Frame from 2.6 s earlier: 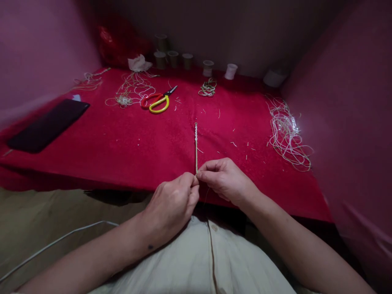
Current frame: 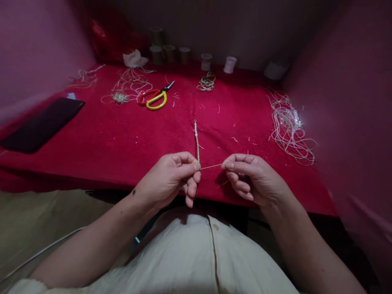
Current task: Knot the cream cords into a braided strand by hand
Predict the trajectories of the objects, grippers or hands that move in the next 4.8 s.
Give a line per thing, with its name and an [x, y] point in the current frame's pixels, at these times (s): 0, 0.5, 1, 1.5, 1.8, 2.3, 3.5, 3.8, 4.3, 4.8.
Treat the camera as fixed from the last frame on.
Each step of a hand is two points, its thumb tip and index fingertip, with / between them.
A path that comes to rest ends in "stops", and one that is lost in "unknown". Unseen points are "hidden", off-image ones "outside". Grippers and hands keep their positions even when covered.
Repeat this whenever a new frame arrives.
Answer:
left hand: [205, 165]/[197, 170] [205, 165]/[200, 171] [204, 166]/[198, 171] [201, 172]/[198, 174] [199, 172]/[195, 176] [191, 181]/[192, 187] [197, 174]/[195, 176] [199, 171]/[195, 177] [201, 168]/[196, 178] [200, 169]/[196, 174]
right hand: [226, 164]/[228, 168] [220, 166]/[215, 155] [201, 171]/[207, 175] [200, 172]/[204, 176] [197, 172]/[201, 177] [195, 174]/[197, 180] [196, 174]/[198, 180] [200, 175]/[200, 180] [201, 207]/[200, 216] [205, 185]/[198, 179]

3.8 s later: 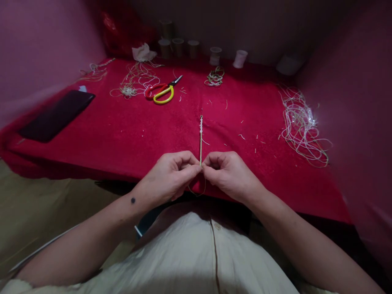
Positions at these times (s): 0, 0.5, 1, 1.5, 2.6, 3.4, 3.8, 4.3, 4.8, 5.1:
cream braided cord strand: [201, 146] [202, 147] [203, 147] [202, 147] [202, 148] [203, 147] [203, 147] [205, 142] [208, 133] [210, 130]
left hand: [203, 167]/[200, 173] [205, 164]/[200, 173] [205, 165]/[200, 169] [205, 166]/[199, 170] [207, 170]/[201, 173] [209, 169]/[202, 176] [206, 165]/[200, 177] [203, 165]/[201, 174] [193, 138]/[198, 143] [201, 127]/[200, 134]
right hand: [204, 170]/[204, 176] [204, 203]/[202, 212] [209, 180]/[202, 174] [228, 165]/[228, 170] [209, 167]/[209, 174] [211, 168]/[208, 174] [210, 169]/[207, 176] [216, 136]/[212, 132] [204, 127]/[208, 132] [206, 124]/[206, 130]

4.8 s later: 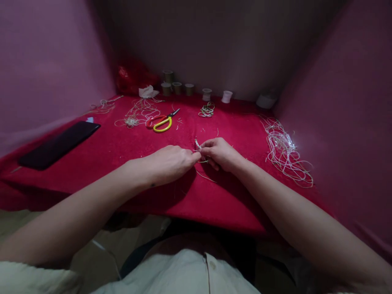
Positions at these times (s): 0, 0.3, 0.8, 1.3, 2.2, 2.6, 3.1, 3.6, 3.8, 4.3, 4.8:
cream braided cord strand: [203, 158] [204, 156] [203, 155] [203, 154] stops
left hand: [189, 163]/[193, 168] [196, 153]/[195, 159] [195, 151]/[193, 155] [195, 151]/[193, 153] [196, 147]/[193, 149] [195, 144]/[193, 146] stops
right hand: [199, 153]/[202, 157] [200, 150]/[201, 156] [201, 150]/[197, 148] stops

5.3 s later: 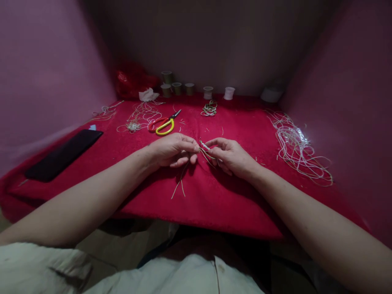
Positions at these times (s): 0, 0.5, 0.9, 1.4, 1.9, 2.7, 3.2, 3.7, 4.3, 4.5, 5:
cream braided cord strand: [209, 156] [208, 172] stops
left hand: [199, 152]/[197, 154] [217, 197]/[211, 210] [216, 196]/[207, 205] [216, 198]/[210, 206] [215, 198]/[209, 207] [213, 200]/[208, 203] [202, 195]/[200, 204] [210, 217]/[210, 218] [207, 199]/[208, 195] [214, 200]/[210, 199] [211, 202]/[207, 207]
right hand: [208, 150]/[205, 149] [208, 157]/[204, 149] [214, 161]/[203, 148] [213, 201]/[211, 200] [214, 199]/[214, 204] [213, 199]/[213, 203] [210, 199]/[214, 203] [207, 198]/[216, 205] [208, 203]/[212, 206] [209, 205]/[210, 210] [212, 204]/[212, 214]

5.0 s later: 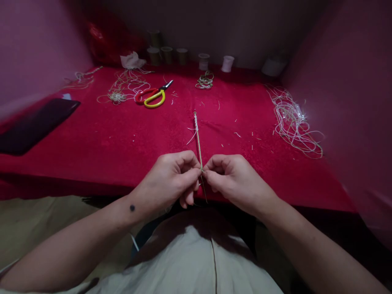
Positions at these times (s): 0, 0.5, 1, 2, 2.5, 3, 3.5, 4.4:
left hand: [205, 172]/[200, 176] [207, 171]/[201, 174] [207, 172]/[201, 178] [207, 170]/[201, 178] [201, 174]/[198, 181] [189, 174]/[187, 178] [201, 190]/[202, 190] [203, 173]/[200, 177]
right hand: [206, 175]/[205, 183] [201, 223]/[194, 232] [207, 176]/[208, 187] [208, 173]/[206, 184] [202, 172]/[209, 175] [203, 174]/[207, 177] [198, 173]/[204, 181] [207, 176]/[208, 184]

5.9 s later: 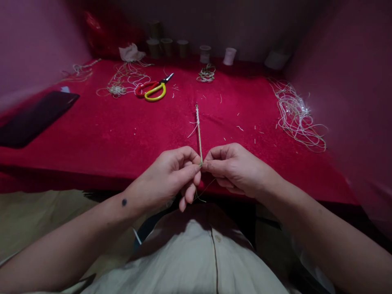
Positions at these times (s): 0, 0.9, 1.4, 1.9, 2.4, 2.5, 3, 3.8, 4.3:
left hand: [204, 166]/[200, 173] [190, 170]/[186, 176] [193, 186]/[195, 193] [202, 201]/[202, 212] [202, 169]/[198, 169] [201, 169]/[199, 170] [205, 166]/[199, 171] [203, 165]/[197, 173] [198, 167]/[196, 173]
right hand: [202, 169]/[209, 171] [201, 167]/[204, 172] [201, 171]/[202, 175] [199, 171]/[203, 173] [200, 172]/[204, 175] [202, 173]/[204, 176] [209, 205]/[205, 214] [196, 171]/[200, 177] [195, 171]/[204, 175]

